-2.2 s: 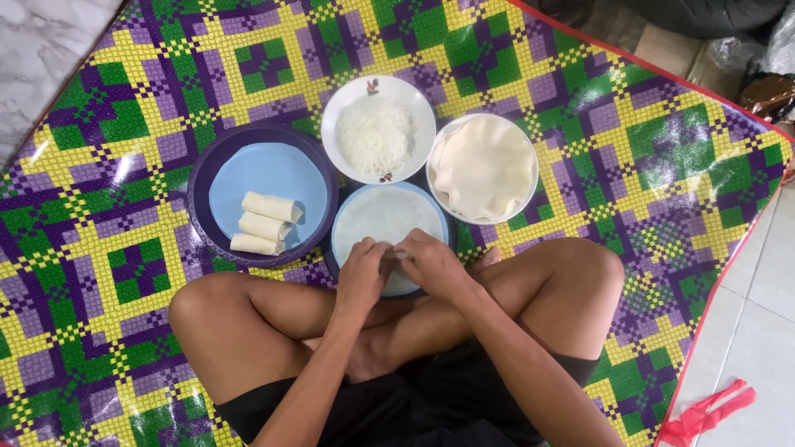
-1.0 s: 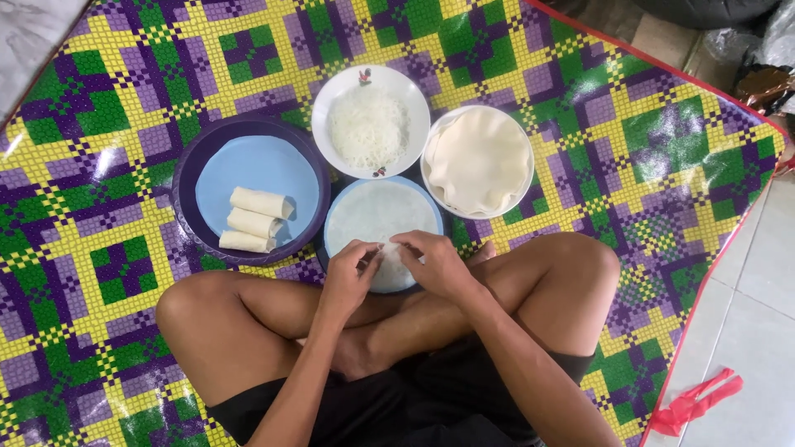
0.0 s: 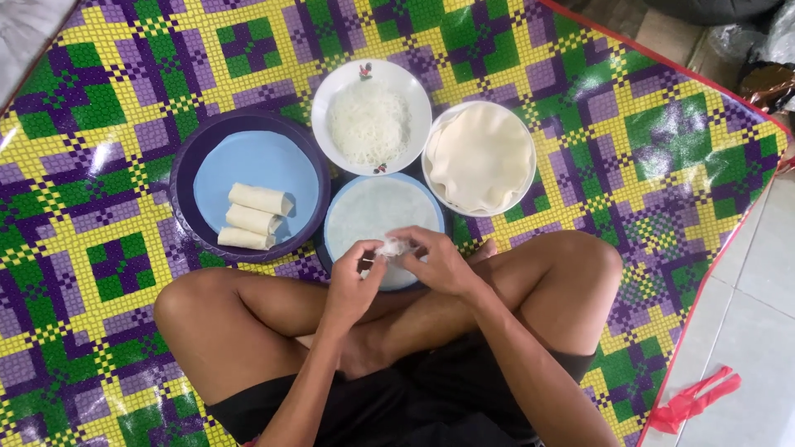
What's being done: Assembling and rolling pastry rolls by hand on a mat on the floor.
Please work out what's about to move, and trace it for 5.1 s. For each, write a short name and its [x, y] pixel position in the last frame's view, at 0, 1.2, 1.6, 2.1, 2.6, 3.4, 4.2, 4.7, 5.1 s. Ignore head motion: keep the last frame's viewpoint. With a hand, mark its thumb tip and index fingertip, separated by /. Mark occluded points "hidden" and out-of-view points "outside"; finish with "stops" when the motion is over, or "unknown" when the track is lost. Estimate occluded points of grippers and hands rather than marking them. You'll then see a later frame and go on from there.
right hand: [404, 257]/[388, 237] [405, 257]/[389, 230] [403, 250]/[398, 239] [418, 248]/[398, 227] [405, 260]/[396, 241] [404, 264]/[394, 241] [413, 261]/[401, 239] [408, 261]/[402, 238] [414, 263]/[410, 244]

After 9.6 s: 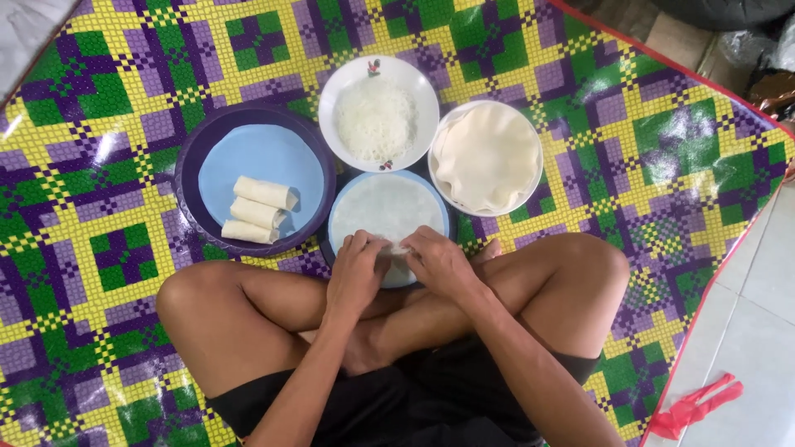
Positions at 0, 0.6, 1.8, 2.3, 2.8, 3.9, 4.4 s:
left hand: [386, 257]/[389, 248] [385, 261]/[381, 236] [392, 257]/[388, 245] [384, 260]/[381, 239] [377, 251]/[379, 247] [392, 256]/[392, 247] [386, 260]/[379, 230]
right hand: [407, 256]/[404, 250] [412, 259]/[404, 231] [411, 251]/[404, 244] [420, 245]/[408, 229] [408, 241]/[412, 247] [410, 253]/[402, 247] [413, 251]/[405, 234]

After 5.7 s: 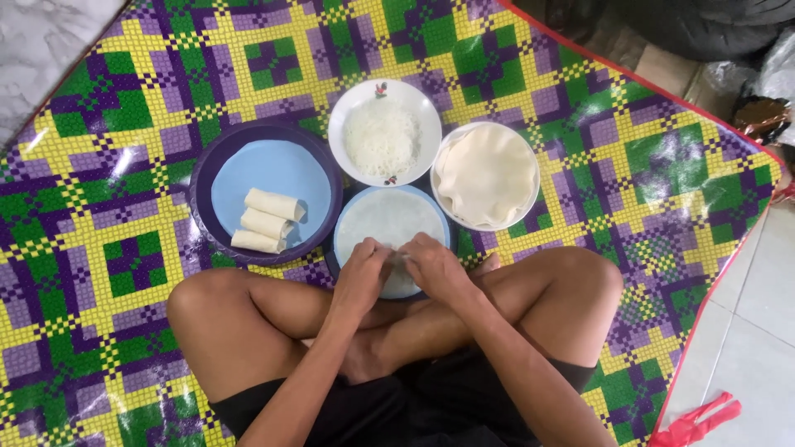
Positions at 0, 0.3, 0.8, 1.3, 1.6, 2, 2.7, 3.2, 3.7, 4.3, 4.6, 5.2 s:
left hand: [391, 263]/[391, 256] [388, 266]/[381, 247] [395, 272]/[390, 256] [391, 269]/[389, 252] [387, 268]/[388, 248] [389, 266]/[384, 243] [390, 271]/[383, 249] [390, 273]/[386, 251] [384, 251]/[383, 259] [368, 245]/[372, 258] [386, 249]/[383, 260] [391, 250]/[389, 256]
right hand: [408, 262]/[401, 257] [425, 261]/[413, 241] [421, 271]/[416, 254] [414, 262]/[414, 254] [416, 264]/[411, 248] [423, 259]/[415, 237] [416, 263]/[415, 244] [433, 257]/[424, 242] [410, 235]/[418, 247] [409, 241]/[419, 251] [412, 238]/[427, 252] [415, 239]/[417, 250]

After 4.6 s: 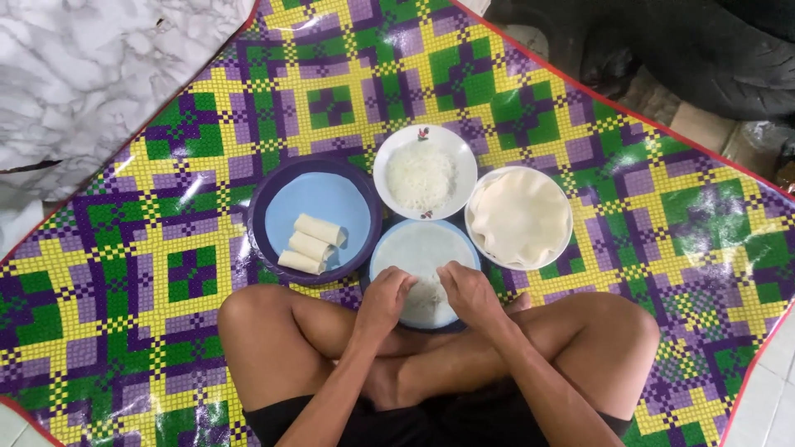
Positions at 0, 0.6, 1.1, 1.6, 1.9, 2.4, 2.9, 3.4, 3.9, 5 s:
left hand: [414, 278]/[410, 289] [418, 280]/[416, 286] [418, 293]/[421, 282] [405, 272]/[412, 275] [396, 271]/[400, 281] [409, 270]/[416, 273] [402, 236]/[413, 230] [400, 220]/[408, 214] [398, 228]/[406, 221] [436, 267]/[442, 263]
right hand: [439, 270]/[452, 285] [441, 272]/[443, 283] [432, 295]/[437, 280] [443, 266]/[442, 273] [442, 270]/[448, 282] [436, 268]/[439, 283] [437, 235]/[433, 229] [429, 208]/[427, 202] [439, 208]/[437, 208] [451, 264]/[443, 266]

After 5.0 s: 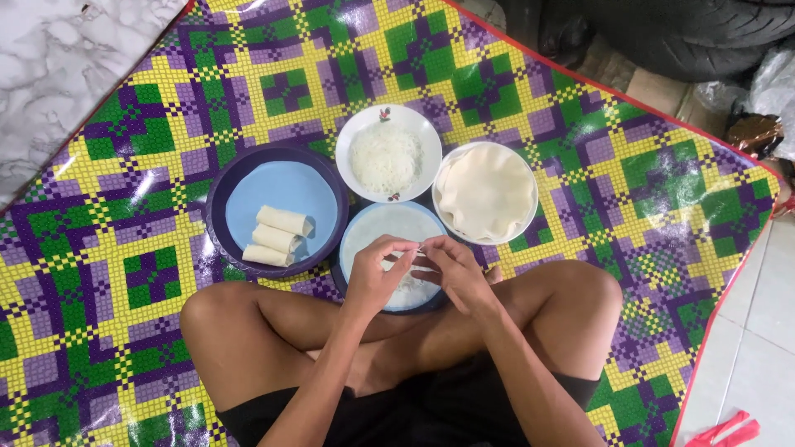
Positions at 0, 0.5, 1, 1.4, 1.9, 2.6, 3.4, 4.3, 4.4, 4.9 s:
left hand: [415, 250]/[420, 246] [404, 260]/[406, 260] [402, 286]/[401, 261] [399, 274]/[399, 265] [402, 273]/[399, 268] [392, 263]/[394, 265] [385, 254]/[391, 254] [372, 186]/[378, 173] stops
right hand: [429, 246]/[422, 249] [419, 259]/[415, 256] [420, 287]/[405, 256] [419, 279]/[411, 260] [421, 280]/[412, 260] [422, 255]/[416, 254] [422, 249]/[423, 256] [422, 168]/[417, 158] [415, 166]/[412, 153] [413, 167]/[411, 167]

